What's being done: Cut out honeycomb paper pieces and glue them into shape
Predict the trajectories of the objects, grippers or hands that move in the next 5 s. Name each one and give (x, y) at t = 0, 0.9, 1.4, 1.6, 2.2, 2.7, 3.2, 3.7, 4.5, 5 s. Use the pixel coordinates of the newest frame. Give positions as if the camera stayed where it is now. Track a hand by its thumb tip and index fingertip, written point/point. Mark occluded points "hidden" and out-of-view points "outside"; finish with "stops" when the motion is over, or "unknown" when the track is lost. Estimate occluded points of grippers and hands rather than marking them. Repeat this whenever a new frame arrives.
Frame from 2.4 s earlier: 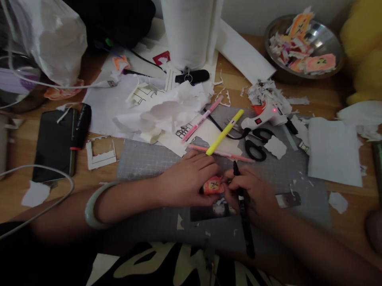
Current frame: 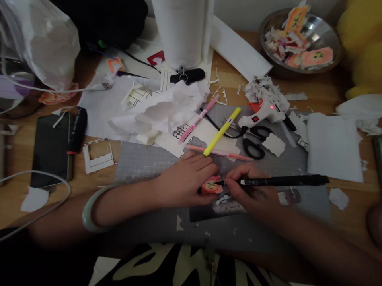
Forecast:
black pen-style craft knife: (276, 181) (275, 182) (273, 186) (273, 189) (272, 190) (274, 190) (275, 193) (268, 198) (270, 198) (275, 195)
right hand: (226, 179)/(232, 183) (226, 180)/(231, 185) (224, 182)/(228, 186) (224, 183)/(228, 187) (224, 184)/(228, 187) (224, 182)/(228, 186) (223, 184)/(226, 189) (220, 188)/(222, 192) (220, 191)/(221, 194) (223, 187)/(225, 191)

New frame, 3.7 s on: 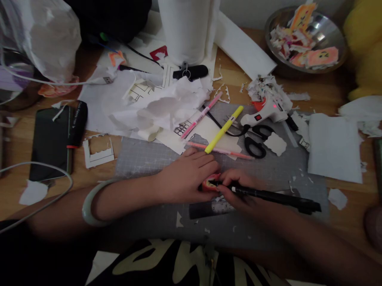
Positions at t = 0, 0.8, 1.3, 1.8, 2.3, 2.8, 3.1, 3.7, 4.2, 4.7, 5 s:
black pen-style craft knife: (269, 196) (271, 196) (276, 193) (274, 193) (272, 196) (271, 193) (276, 191) (271, 187) (266, 187) (267, 184) (269, 184)
right hand: (221, 186)/(223, 189) (221, 188)/(222, 192) (224, 184)/(226, 188) (225, 185)/(227, 190) (224, 186)/(226, 191) (224, 185)/(226, 190) (227, 184)/(229, 189) (223, 182)/(226, 183) (221, 181)/(223, 184) (222, 182)/(226, 182) (224, 182)/(229, 183)

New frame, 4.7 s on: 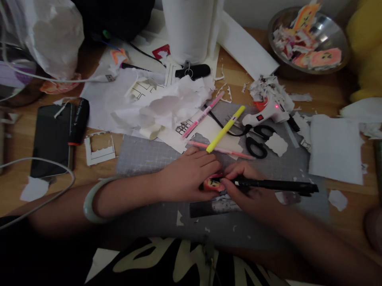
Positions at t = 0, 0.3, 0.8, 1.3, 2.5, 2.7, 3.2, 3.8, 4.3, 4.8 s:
small orange paper piece: (214, 184) (214, 185) (214, 185) (215, 185) (215, 184) (214, 181) (214, 182) (217, 178) (214, 169) (219, 167)
black pen-style craft knife: (269, 184) (270, 184) (273, 183) (278, 179) (305, 177) (296, 174) (279, 188) (325, 171) (300, 188) (270, 200)
left hand: (219, 192)/(214, 179) (219, 193)/(214, 179) (218, 193)/(213, 179) (218, 193)/(214, 178) (218, 193)/(214, 178) (218, 190)/(217, 173) (219, 190)/(216, 176) (217, 187)/(224, 171) (214, 177)/(219, 164) (215, 177)/(226, 158)
right hand: (223, 181)/(227, 181) (225, 181)/(230, 183) (226, 180)/(233, 182) (231, 177)/(238, 181) (244, 171)/(251, 179) (243, 170)/(250, 177) (232, 182)/(232, 183) (262, 161)/(259, 166) (243, 177)/(244, 175) (235, 174)/(238, 167)

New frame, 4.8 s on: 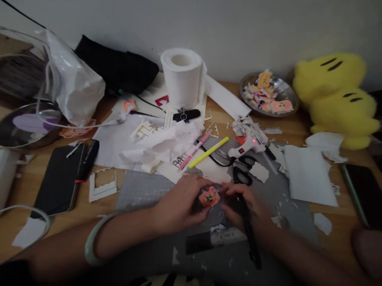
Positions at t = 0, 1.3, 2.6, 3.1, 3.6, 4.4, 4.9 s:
small orange paper piece: (209, 197) (314, 116) hidden hidden hidden hidden hidden
white hot glue gun: (249, 144) (249, 144) (250, 138) (280, 101) (217, 91) (97, 72) (156, 110)
crumpled white tissue: (165, 144) (165, 144) (167, 143) (133, 131) (162, 138) (158, 154) (166, 146)
cream cardboard sheet with black print: (196, 164) (196, 164) (196, 164) (190, 158) (206, 165) stops
left hand: (207, 207)/(215, 188) (196, 183)/(188, 164) (176, 168)/(176, 145) (148, 143)/(144, 135) (172, 160)/(172, 148) (148, 148)/(146, 136) (157, 144)/(154, 133)
right hand: (224, 202)/(225, 196) (311, 135)/(324, 123) (247, 162)/(233, 151) (287, 126)/(289, 98) unknown

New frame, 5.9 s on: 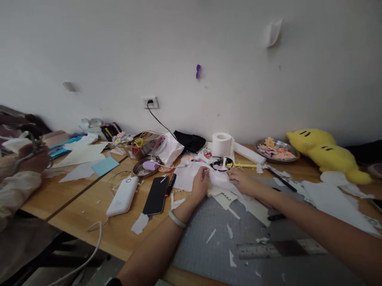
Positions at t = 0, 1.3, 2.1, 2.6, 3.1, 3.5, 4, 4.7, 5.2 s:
crumpled white tissue: (214, 179) (222, 169) (227, 169) (228, 169) (228, 169) (227, 169) (212, 162) (209, 170) (209, 170)
flat white tissue sheet: (337, 207) (337, 207) (348, 193) (358, 197) (349, 204) (339, 201) (346, 195) (349, 205) (337, 193)
left hand: (211, 172)/(209, 168) (226, 190)/(226, 181) (226, 191)/(228, 181) (226, 191)/(228, 182) (226, 191)/(228, 181) (226, 191)/(228, 181) (216, 179)/(205, 164) (213, 184)/(219, 177) (216, 180)/(215, 168)
right hand: (230, 183)/(227, 184) (288, 202)/(287, 205) (345, 205)/(338, 209) (378, 198)/(367, 201) (374, 203)/(356, 192) (339, 207)/(340, 193) (320, 198)/(327, 187) (300, 202)/(294, 198) (309, 202)/(333, 196)

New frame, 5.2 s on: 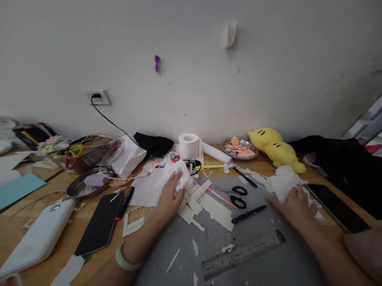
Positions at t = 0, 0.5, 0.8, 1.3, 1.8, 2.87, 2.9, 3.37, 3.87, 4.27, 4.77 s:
crumpled white tissue: (173, 176) (174, 179) (174, 181) (175, 179) (175, 179) (175, 179) (175, 180) (161, 171) (164, 177) (220, 209) (215, 214)
flat white tissue sheet: (285, 184) (294, 184) (297, 189) (287, 177) (354, 177) (304, 180) (304, 179) (295, 184) (297, 187) stops
left hand: (181, 188)/(180, 173) (195, 205)/(193, 189) (194, 204)/(191, 189) (194, 204)/(190, 190) (194, 204)/(190, 190) (193, 201)/(192, 192) (193, 201)/(192, 192) (165, 177)/(166, 173) (153, 181)/(164, 168) (219, 259)/(224, 254) (169, 183)/(166, 176)
right hand: (267, 194)/(283, 185) (302, 193)/(293, 188) (312, 185)/(303, 180) (287, 190)/(285, 179) (326, 188)/(342, 177) (309, 186)/(306, 180) (306, 187)/(304, 180) (294, 189)/(286, 184) (277, 190)/(269, 184) (276, 190)/(276, 175) (269, 193)/(269, 187)

